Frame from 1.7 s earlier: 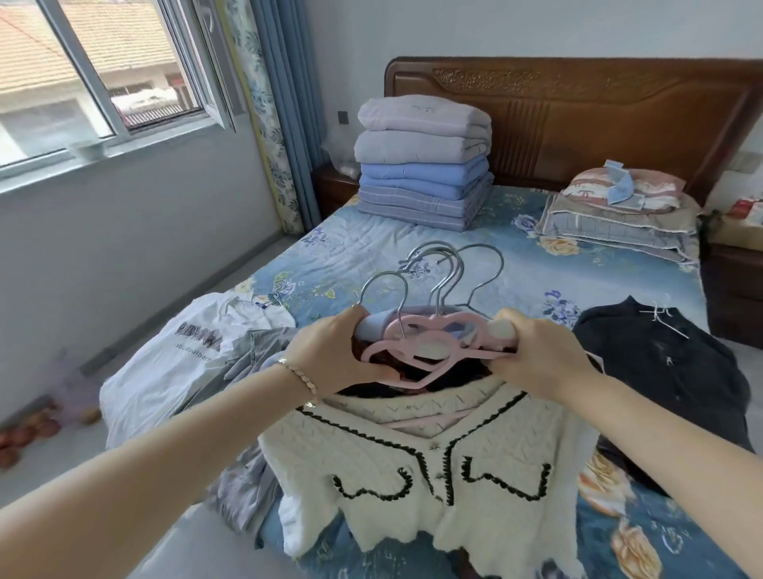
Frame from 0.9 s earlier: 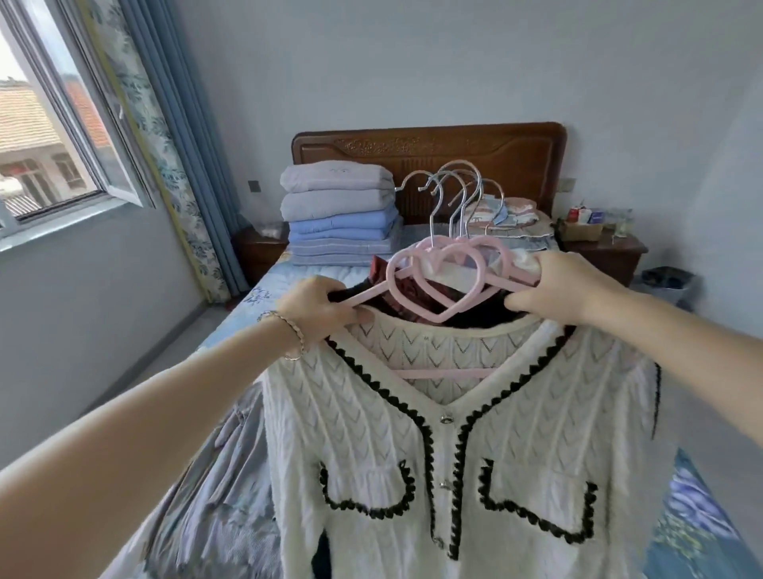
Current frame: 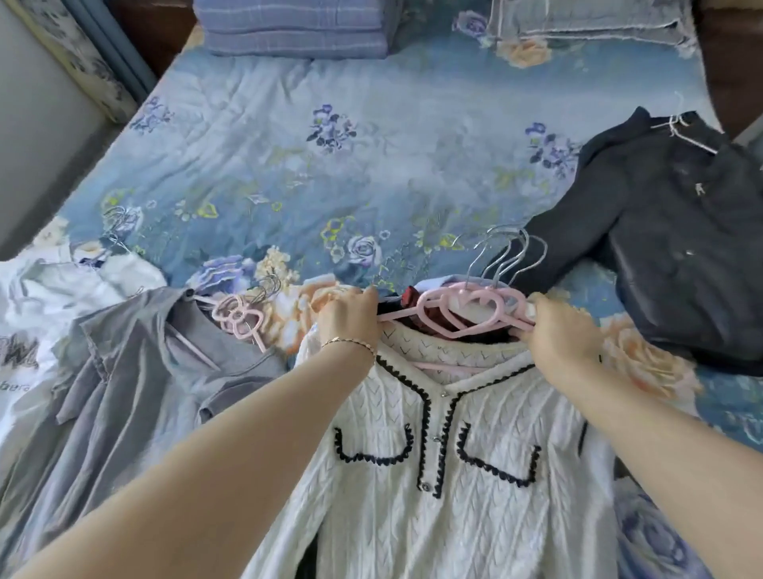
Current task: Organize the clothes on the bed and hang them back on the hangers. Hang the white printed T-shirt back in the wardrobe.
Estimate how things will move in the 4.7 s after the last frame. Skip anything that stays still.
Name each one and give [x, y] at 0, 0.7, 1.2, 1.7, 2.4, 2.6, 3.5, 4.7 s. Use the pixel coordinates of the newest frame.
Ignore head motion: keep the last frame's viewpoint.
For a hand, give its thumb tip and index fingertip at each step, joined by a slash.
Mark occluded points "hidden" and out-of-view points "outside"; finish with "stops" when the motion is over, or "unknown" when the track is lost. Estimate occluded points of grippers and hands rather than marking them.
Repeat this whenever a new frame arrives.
bunch of clothes on hangers with white knit cardigan: [439, 460] [405, 418] stops
white T-shirt with black graphic print: [30, 352] [30, 352] [30, 352] [30, 352] [33, 385] outside hidden hidden
left hand: [375, 312]/[366, 299] [275, 364]/[280, 366] outside outside outside outside unknown
right hand: [531, 323]/[533, 307] [376, 380]/[376, 384] [10, 445]/[34, 443] [4, 339]/[15, 346] [97, 273]/[111, 278] [10, 262]/[1, 268] unknown

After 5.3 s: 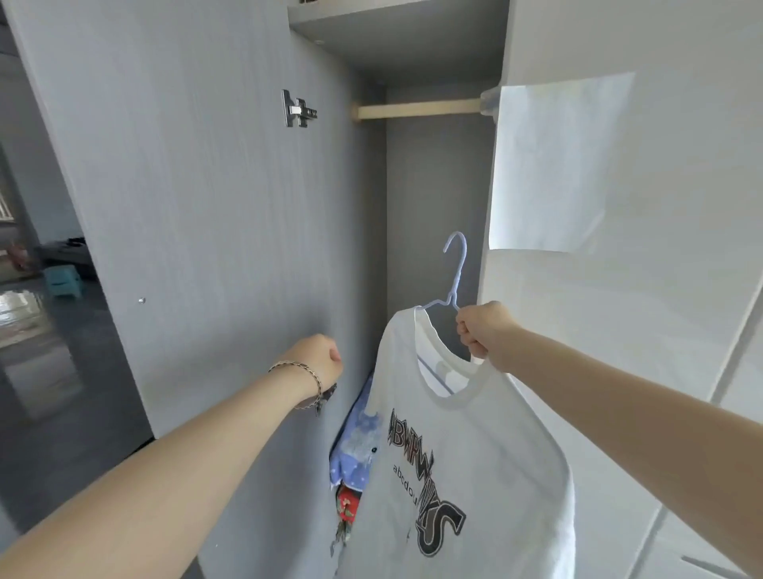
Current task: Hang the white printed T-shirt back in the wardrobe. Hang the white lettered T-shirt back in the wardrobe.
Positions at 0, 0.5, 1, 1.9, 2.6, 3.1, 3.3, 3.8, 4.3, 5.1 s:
white T-shirt with black graphic print: [447, 489] [389, 293] [366, 255] [363, 273] stops
left hand: [326, 360]/[339, 371] [332, 228]/[338, 236] [334, 186]/[337, 187] [363, 245]/[361, 253] [506, 398]/[500, 404] unknown
right hand: [466, 327]/[467, 320] [381, 173]/[376, 172] [367, 142]/[367, 143] [393, 247]/[391, 248] [547, 441]/[537, 457] unknown

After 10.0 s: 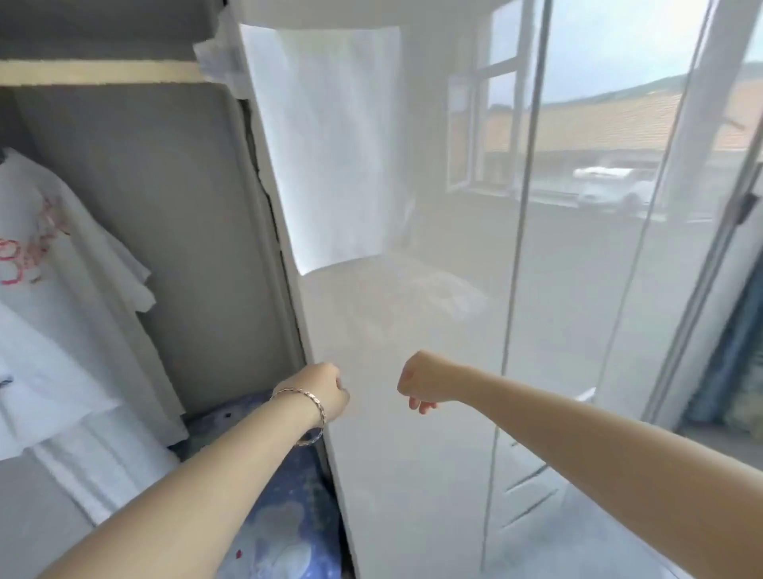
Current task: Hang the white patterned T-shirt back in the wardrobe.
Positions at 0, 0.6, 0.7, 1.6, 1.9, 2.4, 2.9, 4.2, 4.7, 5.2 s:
white SUMMER picture T-shirt: outside outside outside outside outside outside hidden outside [687, 548] [319, 496]
left hand: [333, 391]/[338, 400] outside outside unknown
right hand: [406, 388]/[402, 397] outside unknown

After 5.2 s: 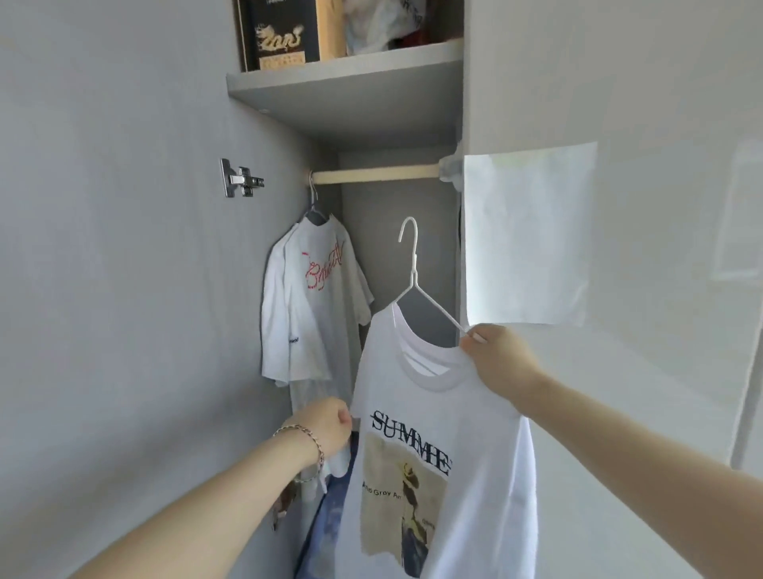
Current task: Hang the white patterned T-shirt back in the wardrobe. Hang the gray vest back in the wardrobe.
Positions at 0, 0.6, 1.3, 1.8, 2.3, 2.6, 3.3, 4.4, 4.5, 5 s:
white SUMMER picture T-shirt: [423, 495] [366, 329] [331, 324] stops
left hand: [342, 418]/[350, 432] [313, 276]/[322, 285] [295, 275]/[301, 280] [354, 366]/[359, 372] outside unknown
right hand: [465, 339]/[469, 356] [358, 225]/[358, 229] [306, 260]/[306, 260] [391, 373]/[385, 375] outside unknown

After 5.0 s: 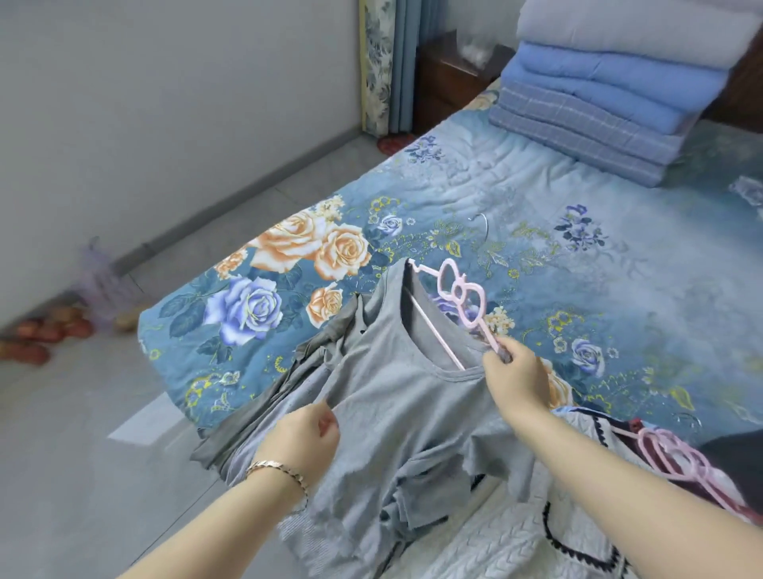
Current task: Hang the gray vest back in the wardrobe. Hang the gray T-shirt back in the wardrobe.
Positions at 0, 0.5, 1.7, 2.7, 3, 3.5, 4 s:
gray top on pink bow hanger: [387, 418] outside hidden hidden hidden hidden hidden
left hand: [329, 420]/[335, 433] outside unknown
right hand: [493, 353]/[484, 341] outside unknown

